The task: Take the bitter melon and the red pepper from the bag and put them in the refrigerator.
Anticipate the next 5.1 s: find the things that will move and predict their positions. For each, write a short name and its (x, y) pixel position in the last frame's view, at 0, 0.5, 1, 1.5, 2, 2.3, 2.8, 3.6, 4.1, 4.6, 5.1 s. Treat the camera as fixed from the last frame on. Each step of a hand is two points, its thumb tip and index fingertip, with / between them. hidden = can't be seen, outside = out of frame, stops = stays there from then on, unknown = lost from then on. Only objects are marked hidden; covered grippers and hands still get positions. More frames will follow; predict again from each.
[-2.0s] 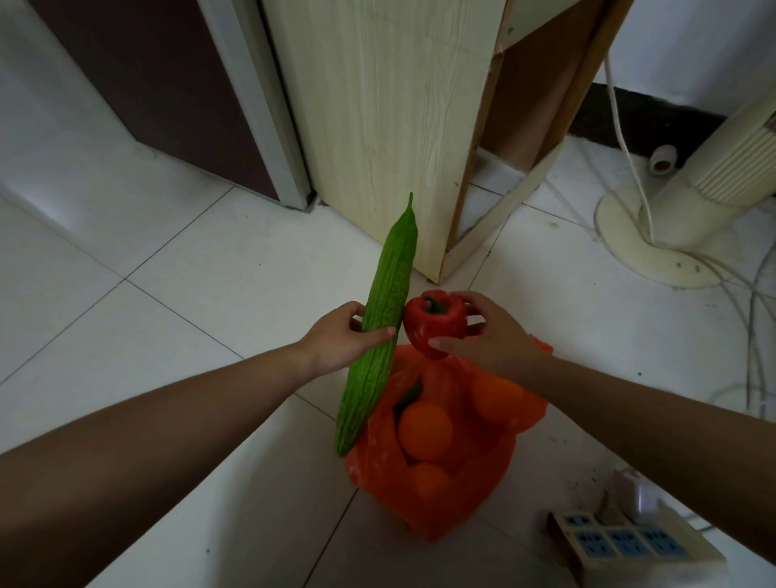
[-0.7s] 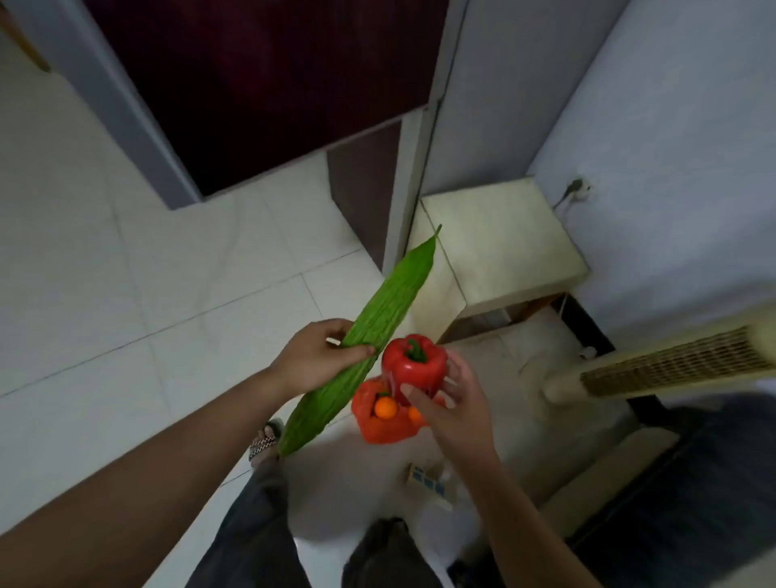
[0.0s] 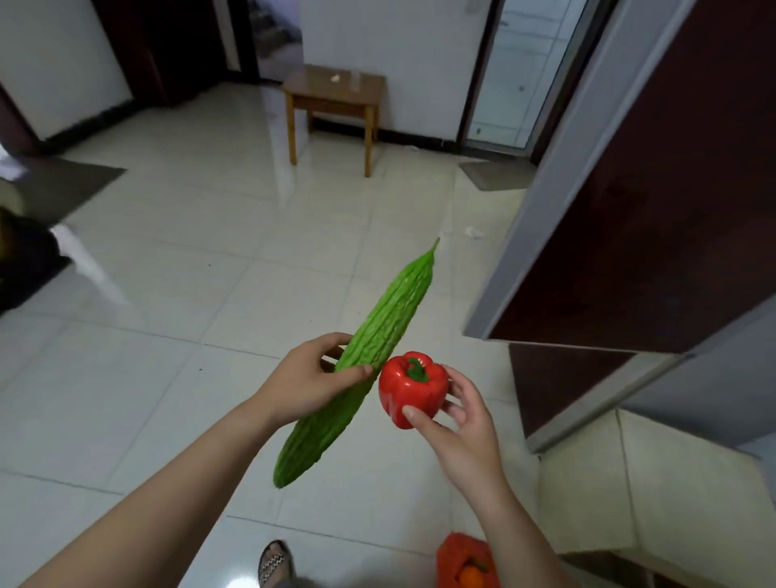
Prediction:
green bitter melon: (360, 367) (265, 235) (338, 147) (437, 121) (545, 110) (630, 112) (698, 128) (765, 132) (768, 138) outside outside
red bell pepper: (412, 387) (314, 248) (376, 161) (465, 130) (567, 122) (663, 120) (739, 147) outside outside outside outside
left hand: (375, 367)/(372, 346) (273, 235)/(275, 226) (346, 147)/(345, 142) (445, 123)/(449, 115) (557, 110)/(566, 105) (644, 111)/(661, 102) (720, 130)/(744, 123) outside outside outside (770, 137)/outside
right hand: (402, 413)/(435, 367) (306, 266)/(333, 237) (368, 168)/(390, 153) (456, 137)/(478, 125) (554, 125)/(583, 121) (647, 119)/(684, 122) (721, 150)/(761, 147) outside outside outside outside

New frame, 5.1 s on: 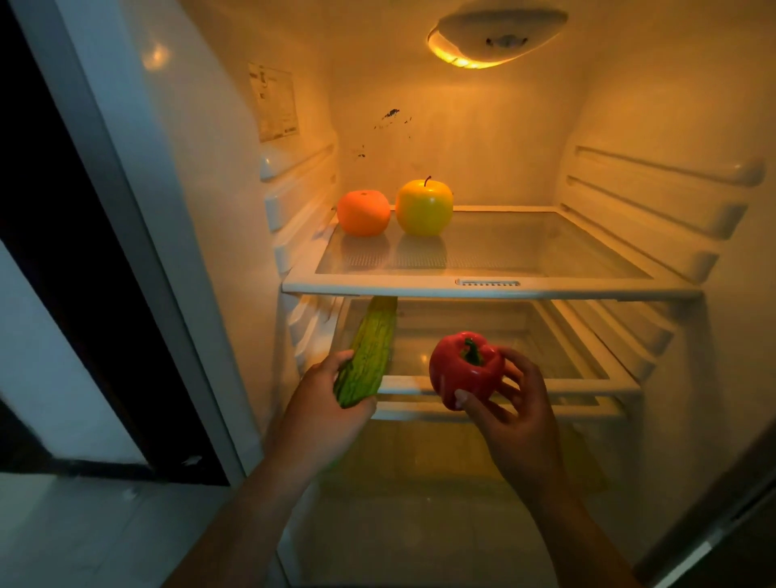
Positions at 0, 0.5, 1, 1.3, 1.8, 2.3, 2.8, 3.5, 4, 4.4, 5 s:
green bitter melon: (369, 352) (366, 340) (366, 337) (367, 324) (356, 325) (346, 323) stops
red bell pepper: (467, 369) (463, 372) (456, 381) (459, 380) (457, 376) (446, 371) (417, 363) (388, 332) (393, 332) (386, 330) (386, 330)
left hand: (376, 393)/(359, 343) (375, 377)/(349, 331) (367, 395)/(371, 346) (368, 373)/(368, 325) (360, 371)/(349, 324) (380, 367)/(374, 327) (407, 385)/(394, 338) (354, 370)/(339, 321) (349, 368)/(343, 322) (366, 377)/(348, 327) (368, 472)/(372, 415)
right hand: (453, 399)/(493, 349) (449, 407)/(486, 351) (441, 418)/(478, 363) (442, 419)/(479, 366) (443, 411)/(483, 358) (434, 404)/(471, 347) (405, 400)/(439, 337) (377, 358)/(405, 308) (384, 359)/(408, 309) (388, 361)/(416, 308) (415, 487)/(439, 442)

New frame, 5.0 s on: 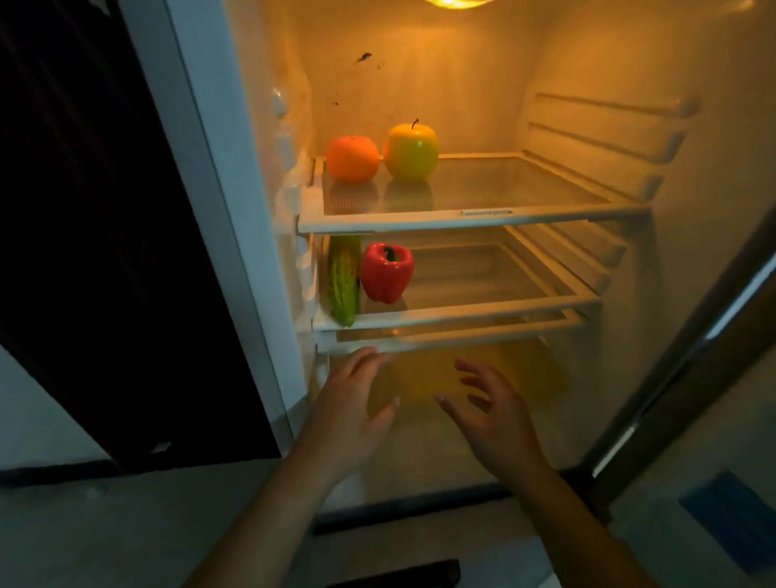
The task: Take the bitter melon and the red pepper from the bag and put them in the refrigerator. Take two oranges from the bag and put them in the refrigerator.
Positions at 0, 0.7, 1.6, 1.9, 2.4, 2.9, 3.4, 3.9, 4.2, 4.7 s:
left hand: (401, 388)/(395, 341) outside unknown
right hand: (437, 397)/(452, 359) outside unknown

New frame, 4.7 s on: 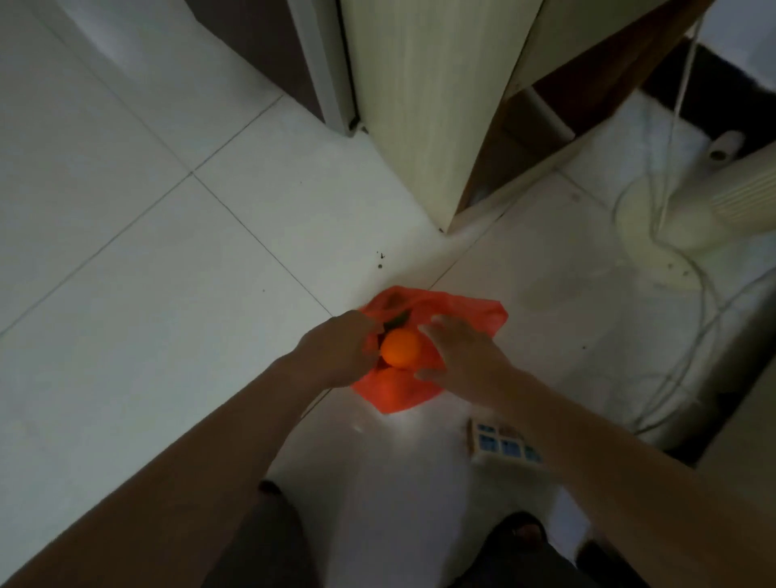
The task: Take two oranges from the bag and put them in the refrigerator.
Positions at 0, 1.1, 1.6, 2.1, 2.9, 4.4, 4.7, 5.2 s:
orange: (455, 338) (455, 338) (403, 329) (374, 331) (377, 331) (351, 271) hidden hidden
orange: (401, 348) (401, 348) (401, 348) (407, 377) (421, 368) (437, 306) hidden hidden
red plastic bag: (412, 346) (403, 384) (405, 376) stops
left hand: (380, 347)/(382, 330) (374, 365)/(371, 325) (416, 343)/(418, 304) (382, 354)/(373, 308) (385, 352)/(376, 303) (364, 276)/(342, 213) unknown
right hand: (414, 371)/(420, 319) (443, 362)/(437, 313) (400, 361)/(403, 304) (403, 399)/(396, 354) (425, 387)/(409, 347) (415, 342)/(450, 254) unknown

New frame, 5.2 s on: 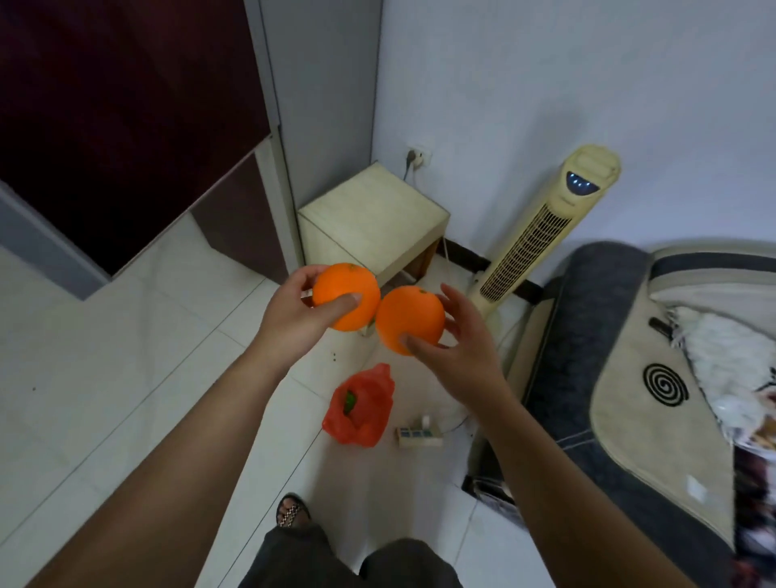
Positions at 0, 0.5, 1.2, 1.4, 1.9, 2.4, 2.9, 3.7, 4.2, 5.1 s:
orange: (346, 296) (463, 352) (18, 545) outside outside outside outside outside outside outside
orange: (410, 319) (603, 417) (171, 558) outside outside outside outside outside outside outside
left hand: (355, 290)/(331, 260) (489, 358)/(447, 311) (19, 585)/outside outside outside outside outside outside outside outside
right hand: (402, 335)/(443, 279) (555, 420)/(603, 350) (189, 555)/(227, 435) outside outside outside outside outside outside outside

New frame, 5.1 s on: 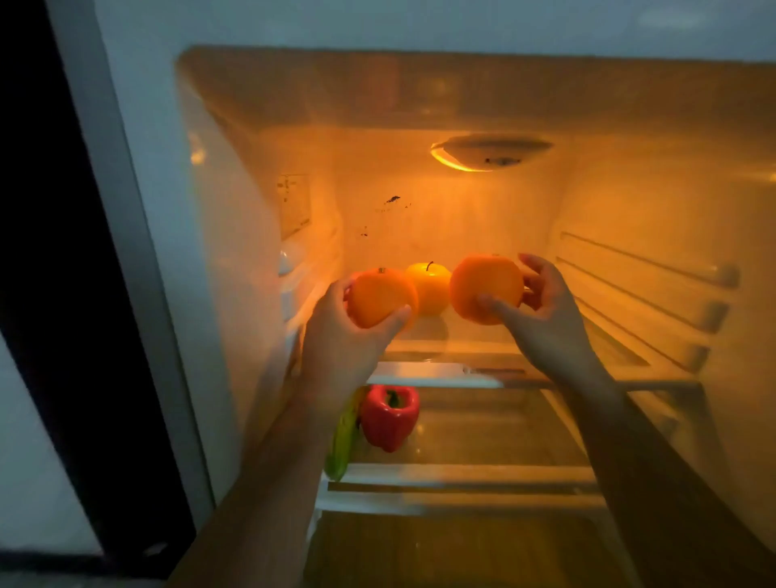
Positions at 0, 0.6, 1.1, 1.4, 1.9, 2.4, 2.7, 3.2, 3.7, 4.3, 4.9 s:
orange: (382, 301) (373, 292) (370, 304) (370, 303) (372, 305) (372, 308) (364, 305) (359, 307) (359, 307) (359, 307) hidden
orange: (486, 289) (474, 277) (451, 308) (448, 309) (435, 310) (437, 310) (425, 309) (424, 310) (424, 310) (424, 310) hidden
left hand: (408, 304)/(360, 269) (390, 294)/(354, 258) (396, 306)/(355, 267) (397, 308)/(348, 266) (403, 311)/(356, 267) (401, 317)/(353, 272) (389, 312)/(346, 272) (399, 330)/(359, 276) (434, 520)/(402, 430) unknown
right hand: (480, 291)/(519, 247) (469, 274)/(499, 249) (442, 311)/(462, 273) (435, 325)/(459, 271) (433, 331)/(451, 273) (432, 325)/(451, 277) (417, 335)/(437, 275) (448, 354)/(476, 297) outside/(512, 486) unknown

